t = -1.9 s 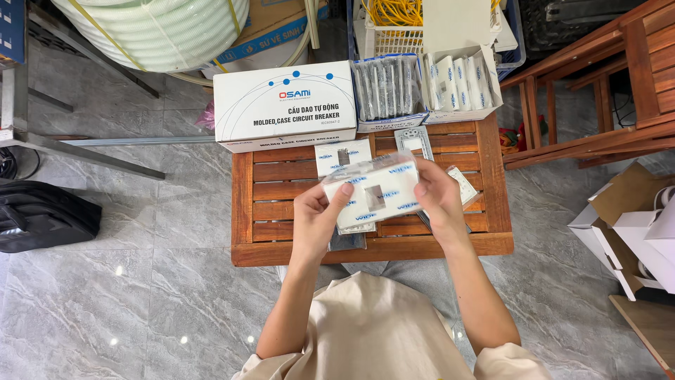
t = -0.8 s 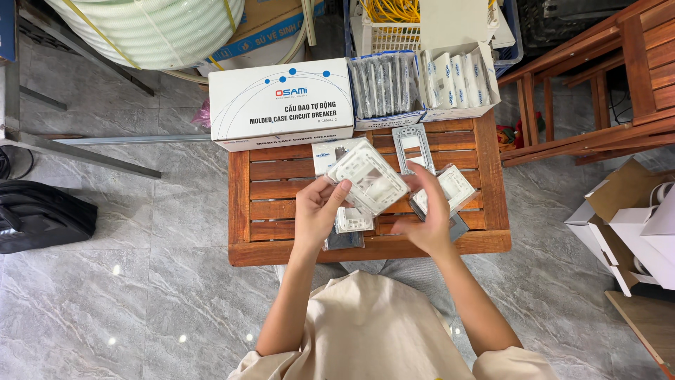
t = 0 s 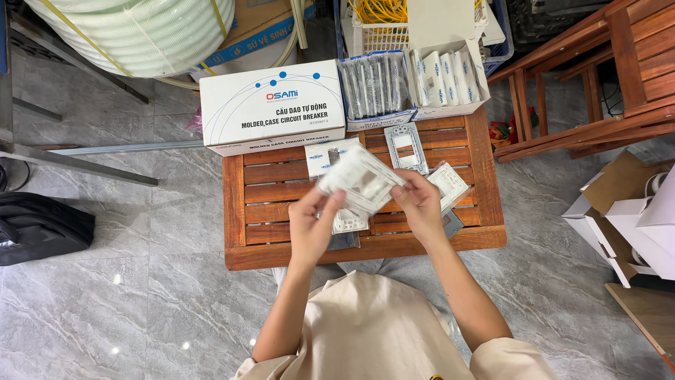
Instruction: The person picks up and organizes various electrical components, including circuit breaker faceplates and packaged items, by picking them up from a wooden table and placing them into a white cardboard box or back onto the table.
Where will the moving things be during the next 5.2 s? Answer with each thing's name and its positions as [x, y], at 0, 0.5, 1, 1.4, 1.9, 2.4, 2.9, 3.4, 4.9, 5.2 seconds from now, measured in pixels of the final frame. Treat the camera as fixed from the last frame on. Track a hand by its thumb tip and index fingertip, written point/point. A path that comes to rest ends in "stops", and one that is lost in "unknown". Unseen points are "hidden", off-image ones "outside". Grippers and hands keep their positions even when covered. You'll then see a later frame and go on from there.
white faceplate in plastic wrap: [362, 180] [352, 178] [356, 173] [357, 177] [350, 176] [352, 185] [362, 182] [383, 152] [454, 65] hidden
left hand: [339, 195]/[342, 183] [338, 180]/[328, 162] [319, 184]/[315, 161] [321, 189]/[302, 158] [319, 190]/[315, 171] [310, 187]/[316, 176] [341, 195]/[336, 182] [366, 196]/[358, 178] [342, 192]/[341, 187] [341, 192]/[341, 187]
right hand: [395, 186]/[392, 172] [380, 191]/[376, 186] [394, 192]/[415, 149] [397, 187]/[393, 164] [387, 190]/[383, 164] [383, 200]/[382, 181] [387, 191]/[389, 157] [396, 173]/[397, 159] [432, 82]/[438, 67] [433, 80]/[467, 68]

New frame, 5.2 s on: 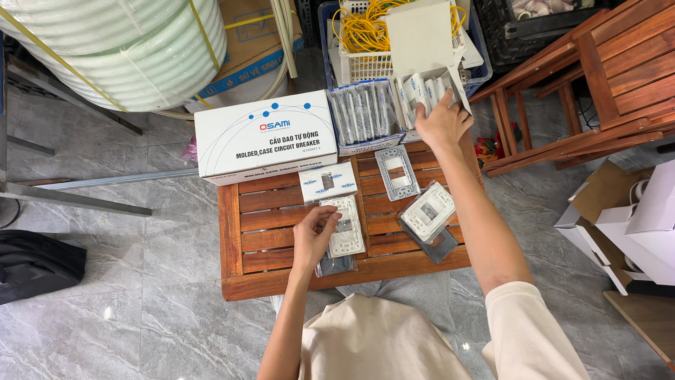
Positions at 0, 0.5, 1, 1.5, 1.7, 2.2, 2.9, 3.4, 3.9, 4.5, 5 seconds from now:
white faceplate in plastic wrap: [343, 226] [343, 226] [343, 226] [343, 226] [343, 226] [343, 226] [343, 226] [335, 229] [327, 228] [330, 258] [333, 241]
left hand: [336, 217]/[335, 211] [334, 215]/[335, 210] [333, 215]/[334, 211] [333, 215]/[334, 211] [333, 215]/[334, 211] [331, 213]/[333, 209] [305, 217]/[301, 210] [317, 224]/[309, 215] [322, 224]/[320, 215] [336, 229]/[338, 221] [340, 247]/[338, 238]
right hand: [418, 106]/[449, 94] [412, 105]/[442, 94] [412, 105]/[445, 92] [407, 106]/[443, 92] [408, 104]/[443, 90] [403, 103]/[424, 85] [357, 197]/[361, 188] [348, 217]/[351, 207] [349, 215]/[347, 208] [355, 218]/[355, 232] [367, 197]/[369, 218]

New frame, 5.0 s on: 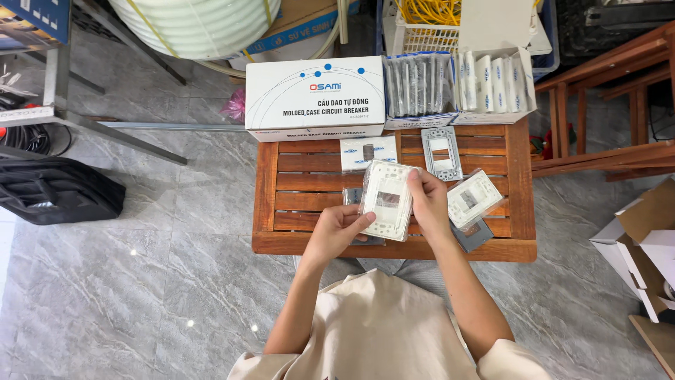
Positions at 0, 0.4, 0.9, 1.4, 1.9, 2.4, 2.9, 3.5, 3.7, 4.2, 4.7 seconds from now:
white faceplate in plastic wrap: [387, 201] [379, 183] [377, 178] [377, 185] [382, 187] [382, 180] [392, 199] [407, 187] [404, 192] [380, 222] [377, 226]
left hand: [378, 215]/[375, 207] [369, 199]/[366, 195] [373, 198]/[367, 190] [359, 194]/[361, 181] [335, 190]/[340, 179] [346, 201]/[329, 168] [393, 238]/[378, 201] [364, 209]/[367, 197] [357, 208]/[359, 198] [375, 212]/[365, 199] [382, 222]/[378, 204]
right hand: [413, 170]/[411, 192] [388, 204]/[394, 220] [383, 194]/[389, 213] [395, 190]/[394, 178] [405, 192]/[411, 185] [419, 202]/[415, 185] [397, 201]/[395, 170] [420, 188]/[433, 161] [421, 190]/[435, 167] [397, 232]/[410, 221] [390, 232]/[399, 219]

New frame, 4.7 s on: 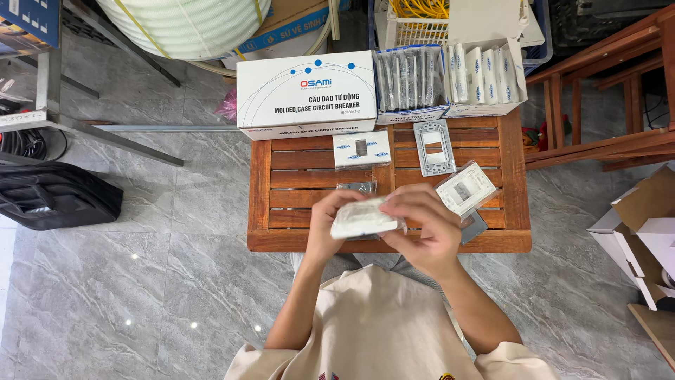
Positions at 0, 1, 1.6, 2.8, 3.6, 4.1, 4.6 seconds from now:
white faceplate in plastic wrap: [366, 218] [525, 78] [537, 32] [522, 55] [512, 62] [511, 70] [511, 70]
left hand: [372, 215]/[368, 197] [456, 139]/[470, 122] [510, 115]/[511, 92] [488, 106]/[497, 82] [484, 113]/[497, 75] [446, 138]/[446, 130] [365, 239]/[329, 177]
right hand: [377, 223]/[385, 210] [524, 92]/[557, 66] [545, 49]/[555, 27] [529, 60]/[543, 28] [500, 82]/[497, 67] [494, 96]/[502, 81] [411, 207]/[420, 192]

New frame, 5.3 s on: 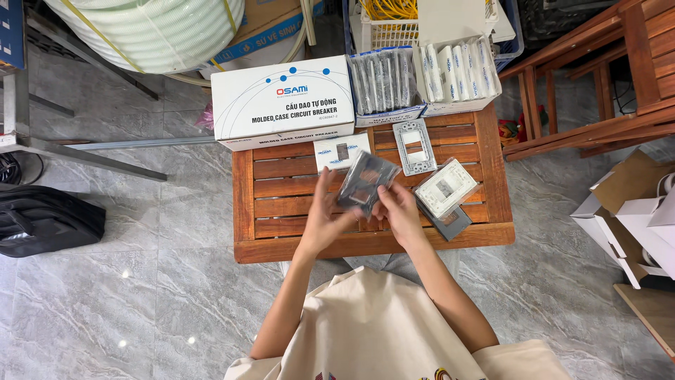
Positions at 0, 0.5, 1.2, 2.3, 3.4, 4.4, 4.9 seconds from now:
dark gray faceplate in plastic wrap: [367, 184] [359, 169] [360, 174] [368, 192] [358, 184] [361, 202] [359, 168]
left hand: [366, 215]/[325, 168] [331, 178]/[327, 168] [324, 171]/[325, 163] [339, 196]/[335, 186] [336, 190]/[337, 182] [380, 211]/[369, 183] [350, 195]/[335, 168]
right hand: [379, 188]/[375, 188] [398, 166]/[394, 156] [396, 171]/[393, 159] [397, 191]/[396, 179] [389, 194]/[390, 185] [374, 194]/[369, 176] [373, 188]/[364, 183]

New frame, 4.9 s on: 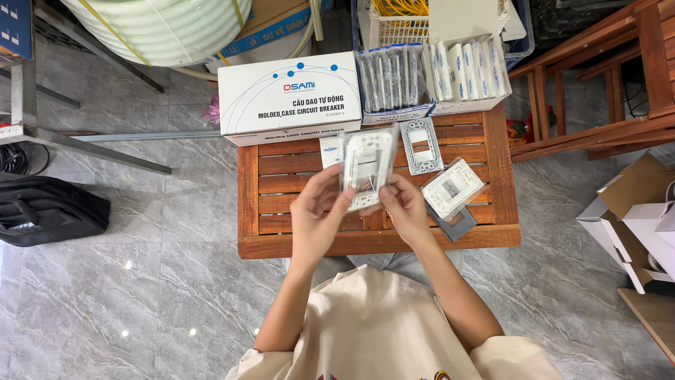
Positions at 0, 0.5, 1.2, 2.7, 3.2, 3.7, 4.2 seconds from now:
dark gray faceplate in plastic wrap: [368, 168] [360, 172] [402, 173] [442, 43] [428, 54] [423, 62] [423, 63]
left hand: [356, 193]/[342, 166] [348, 185]/[336, 163] [375, 175]/[381, 178] [418, 97]/[416, 85] [417, 98]/[414, 84] [408, 97]/[403, 79] [400, 107]/[381, 84]
right hand: [379, 186]/[369, 182] [382, 196]/[378, 193] [414, 163]/[401, 155] [449, 52]/[461, 20] [432, 64]/[438, 38] [417, 82]/[420, 63] [422, 94]/[419, 94]

